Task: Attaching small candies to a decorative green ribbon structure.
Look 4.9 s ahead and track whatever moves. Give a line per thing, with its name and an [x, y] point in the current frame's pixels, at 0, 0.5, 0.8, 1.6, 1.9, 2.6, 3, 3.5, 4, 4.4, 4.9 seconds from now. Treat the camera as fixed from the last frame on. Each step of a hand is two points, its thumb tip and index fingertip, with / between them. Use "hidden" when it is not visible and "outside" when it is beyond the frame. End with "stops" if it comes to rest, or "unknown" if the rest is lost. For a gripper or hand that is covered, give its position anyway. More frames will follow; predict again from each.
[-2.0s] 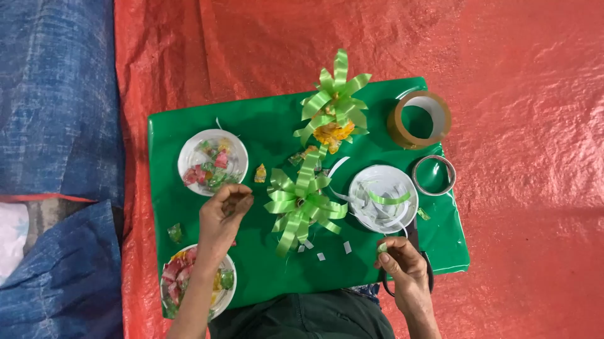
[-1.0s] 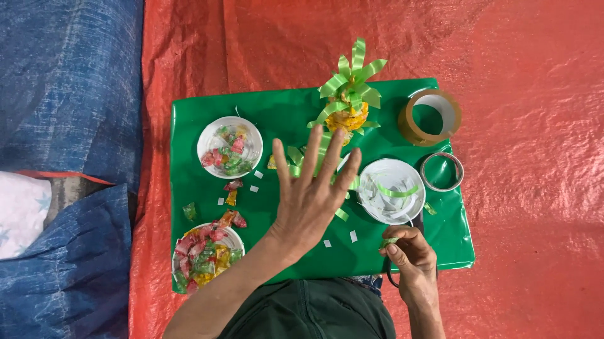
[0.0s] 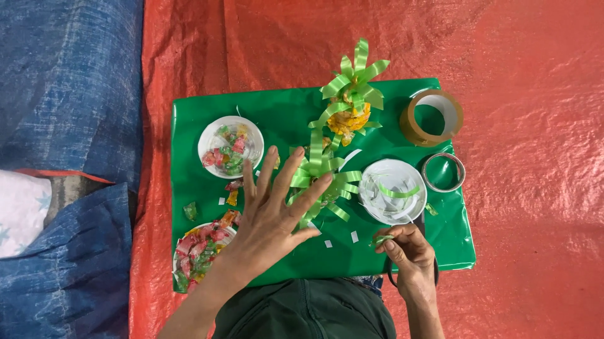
green ribbon decoration with green candies: [321, 179] [321, 179] [308, 189] [309, 186] [310, 185] stops
small green wrapped candy: [382, 240] [364, 230] [336, 207] hidden hidden hidden hidden hidden hidden hidden hidden
left hand: [317, 232]/[329, 178] [325, 202]/[327, 154] [326, 200]/[328, 152] [325, 199]/[327, 153] [327, 198]/[327, 153] [326, 204]/[329, 158] [327, 208]/[329, 159] [328, 207]/[330, 159] [329, 210]/[331, 163] [324, 207]/[325, 162] [322, 213]/[324, 168]
right hand: [384, 244]/[389, 236] [367, 237]/[372, 229] [342, 214]/[346, 206] [328, 202]/[337, 195] [326, 203]/[335, 196] [336, 203]/[341, 194] [335, 208]/[341, 196] [330, 204]/[335, 194] [330, 204]/[337, 195] [352, 209]/[354, 203] [351, 221]/[355, 215]

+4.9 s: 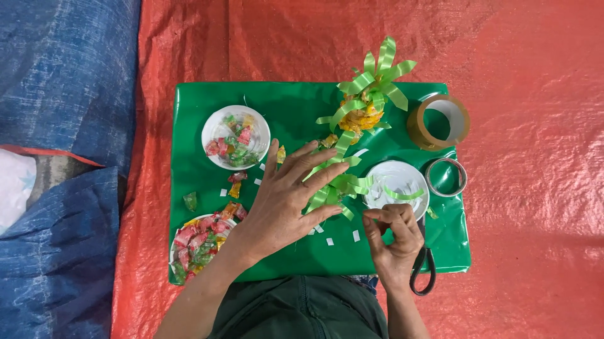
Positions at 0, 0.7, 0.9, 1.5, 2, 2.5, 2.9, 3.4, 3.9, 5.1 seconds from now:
left hand: [337, 211]/[346, 165] [276, 213]/[272, 183] [262, 214]/[255, 185] [259, 219]/[253, 191] [311, 213]/[286, 161] [340, 204]/[312, 153] [333, 200]/[310, 155] [331, 197]/[315, 158] [328, 198]/[319, 159] [333, 202]/[315, 160]
right hand: [362, 220]/[366, 215] [399, 216]/[403, 209] [415, 220]/[418, 214] [409, 228]/[412, 222] [357, 201]/[361, 195] [351, 196]/[355, 193] [347, 200]/[352, 197] [341, 198]/[354, 192] [338, 197]/[348, 202] [343, 205]/[350, 201]

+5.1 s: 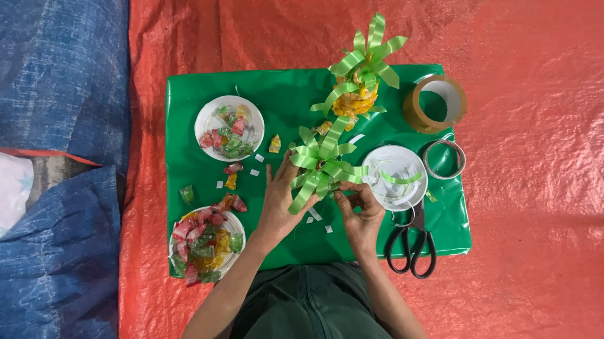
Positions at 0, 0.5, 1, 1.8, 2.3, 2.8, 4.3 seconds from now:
left hand: [323, 191]/[303, 149] [333, 199]/[305, 151] [330, 192]/[303, 148] [323, 188]/[309, 150] [330, 198]/[305, 150] [301, 196]/[276, 142] [322, 187]/[301, 139]
right hand: [334, 193]/[340, 189] [331, 191]/[336, 185] [330, 191]/[341, 183] [331, 187]/[336, 186] [331, 194]/[342, 187] [359, 194]/[366, 180] [340, 179]/[342, 159]

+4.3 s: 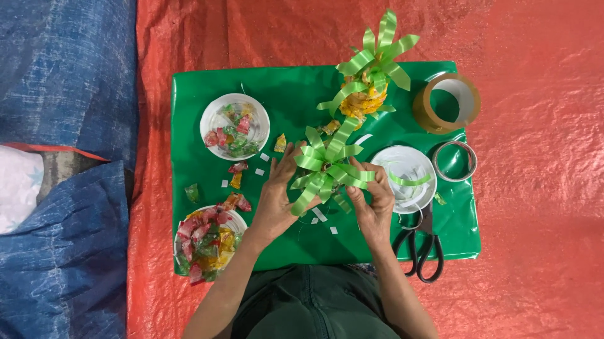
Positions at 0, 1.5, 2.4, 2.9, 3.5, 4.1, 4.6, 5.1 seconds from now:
left hand: [327, 192]/[307, 143] [322, 186]/[324, 168] [340, 191]/[326, 157] [322, 185]/[319, 158] [322, 185]/[318, 161] [320, 180]/[318, 165] [321, 180]/[316, 160] [318, 187]/[305, 151]
right hand: [346, 184]/[349, 163] [333, 178]/[339, 174] [340, 186]/[344, 169] [329, 189]/[343, 165] [322, 183]/[336, 165] [336, 183]/[340, 169] [327, 180]/[335, 167] [360, 193]/[362, 184]

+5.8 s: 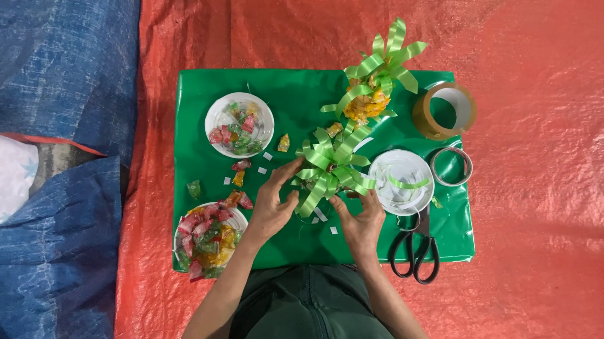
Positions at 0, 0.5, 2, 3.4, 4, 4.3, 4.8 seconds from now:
left hand: [296, 189]/[303, 153] [301, 196]/[307, 164] [323, 186]/[315, 151] [348, 199]/[319, 136] [345, 198]/[318, 134] [339, 185]/[318, 137] [253, 168]/[254, 137]
right hand: [327, 197]/[344, 187] [351, 179]/[352, 166] [331, 194]/[357, 166] [413, 189]/[436, 171] [404, 185]/[402, 169] [383, 168]/[373, 149] [426, 180]/[411, 159]

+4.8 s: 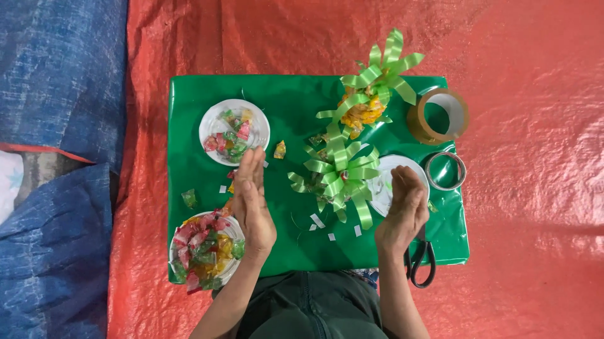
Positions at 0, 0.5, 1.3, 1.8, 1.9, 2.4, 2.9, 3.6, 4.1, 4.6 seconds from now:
left hand: [248, 183]/[248, 150] [208, 197]/[214, 160] [314, 167]/[329, 148] [315, 168]/[325, 153] [315, 166]/[326, 155] [321, 168]/[328, 165] [322, 171]/[326, 168] [311, 174]/[318, 162] [312, 175]/[320, 165] [316, 177]/[330, 150]
right hand: [423, 190]/[408, 168] [438, 199]/[420, 180] [374, 175]/[348, 174] [372, 172]/[351, 170] [369, 175]/[352, 170] [366, 178]/[352, 172] [362, 178]/[352, 175] [361, 176]/[351, 165] [364, 179]/[353, 168] [361, 175]/[350, 163]

